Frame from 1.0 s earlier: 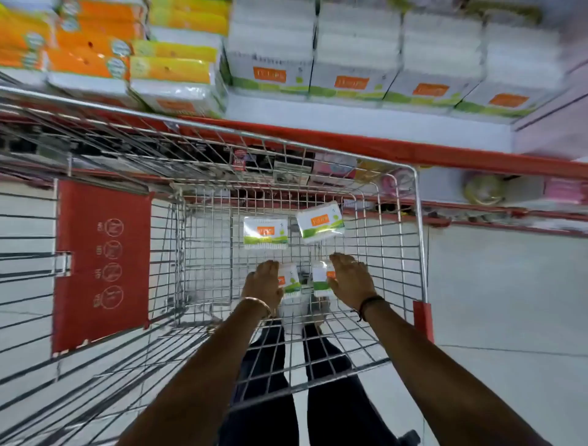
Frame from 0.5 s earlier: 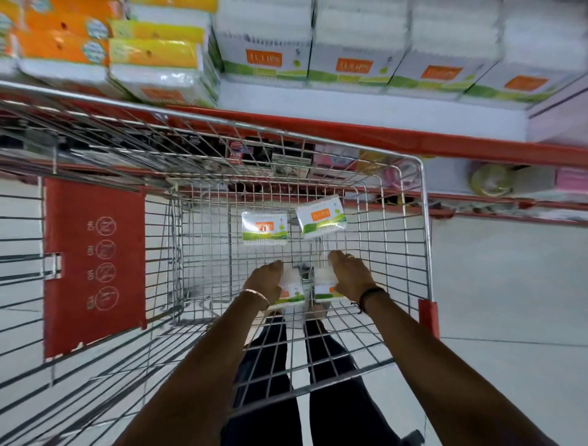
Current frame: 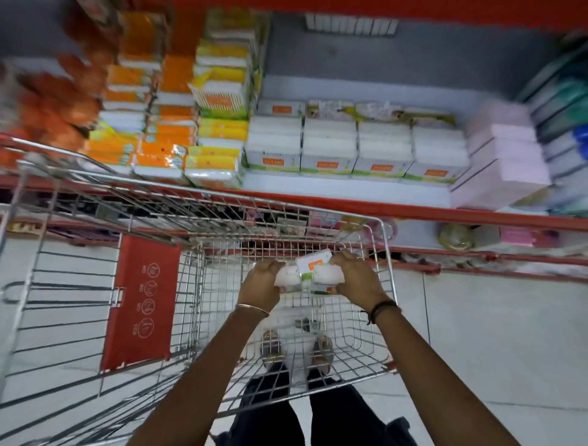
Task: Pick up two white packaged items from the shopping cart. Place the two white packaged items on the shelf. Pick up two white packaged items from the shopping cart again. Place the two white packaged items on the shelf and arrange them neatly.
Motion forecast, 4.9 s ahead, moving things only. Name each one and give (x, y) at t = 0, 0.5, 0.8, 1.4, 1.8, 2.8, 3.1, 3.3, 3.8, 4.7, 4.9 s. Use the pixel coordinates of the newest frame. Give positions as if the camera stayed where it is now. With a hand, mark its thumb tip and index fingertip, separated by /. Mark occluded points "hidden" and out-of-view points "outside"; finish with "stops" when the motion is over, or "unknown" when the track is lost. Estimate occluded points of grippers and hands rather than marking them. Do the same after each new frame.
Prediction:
white cotton swab pack: (286, 278) (287, 185) (283, 177) (272, 171) stops
white cotton swab pack: (328, 278) (341, 184) (327, 176) stops
white cotton swab pack: (270, 274) (270, 274) (270, 274) (270, 274) (274, 271) (277, 288) (280, 273) (286, 254) (363, 207) (396, 183) (395, 183)
white cotton swab pack: (314, 260) (314, 260) (314, 260) (314, 260) (308, 261) (312, 283) (314, 278) (331, 264) (420, 204) (438, 184) (438, 186)
left hand: (274, 287)/(281, 262) (267, 202)/(281, 167) (263, 197)/(279, 165) (271, 194)/(281, 176) (272, 253)/(277, 244) (265, 289)/(274, 267) (264, 276)/(275, 253) (268, 260)/(281, 234) (349, 214)/(363, 176) (381, 191)/(403, 161) (379, 191)/(400, 164)
right hand: (337, 290)/(331, 262) (354, 195)/(350, 161) (340, 186)/(332, 157) (324, 187)/(318, 173) (313, 257)/(308, 251) (321, 286)/(312, 266) (326, 284)/(318, 261) (341, 273)/(335, 245) (434, 215)/(428, 180) (454, 193)/(440, 165) (454, 193)/(437, 166)

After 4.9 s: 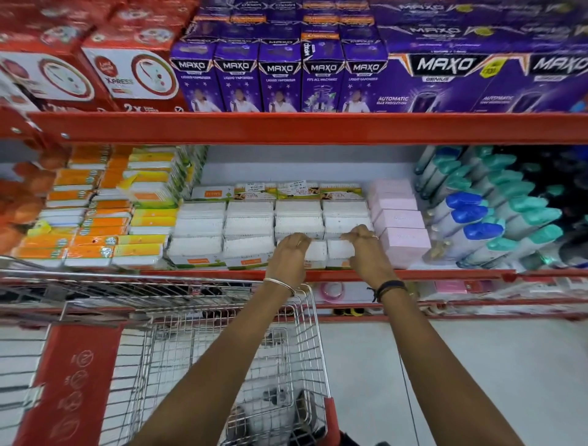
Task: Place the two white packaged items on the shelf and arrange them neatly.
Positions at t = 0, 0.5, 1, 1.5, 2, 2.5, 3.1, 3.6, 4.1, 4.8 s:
white cotton swab pack: (308, 254) (301, 251) (301, 247) stops
left hand: (292, 263)/(308, 237) (304, 249)/(299, 261) (307, 245)/(296, 250) (203, 250)/(196, 272) (195, 243)/(188, 255) (194, 243)/(182, 256) (208, 224)/(201, 206) (211, 226)/(208, 204) (232, 224)/(228, 201) (289, 240)/(276, 209)
right hand: (359, 259)/(343, 235) (350, 249)/(352, 260) (351, 242)/(350, 254) (256, 257)/(260, 259) (239, 243)/(258, 255) (240, 239)/(264, 254) (227, 222)/(245, 203) (238, 226)/(248, 205) (282, 220)/(297, 199) (308, 227)/(318, 209)

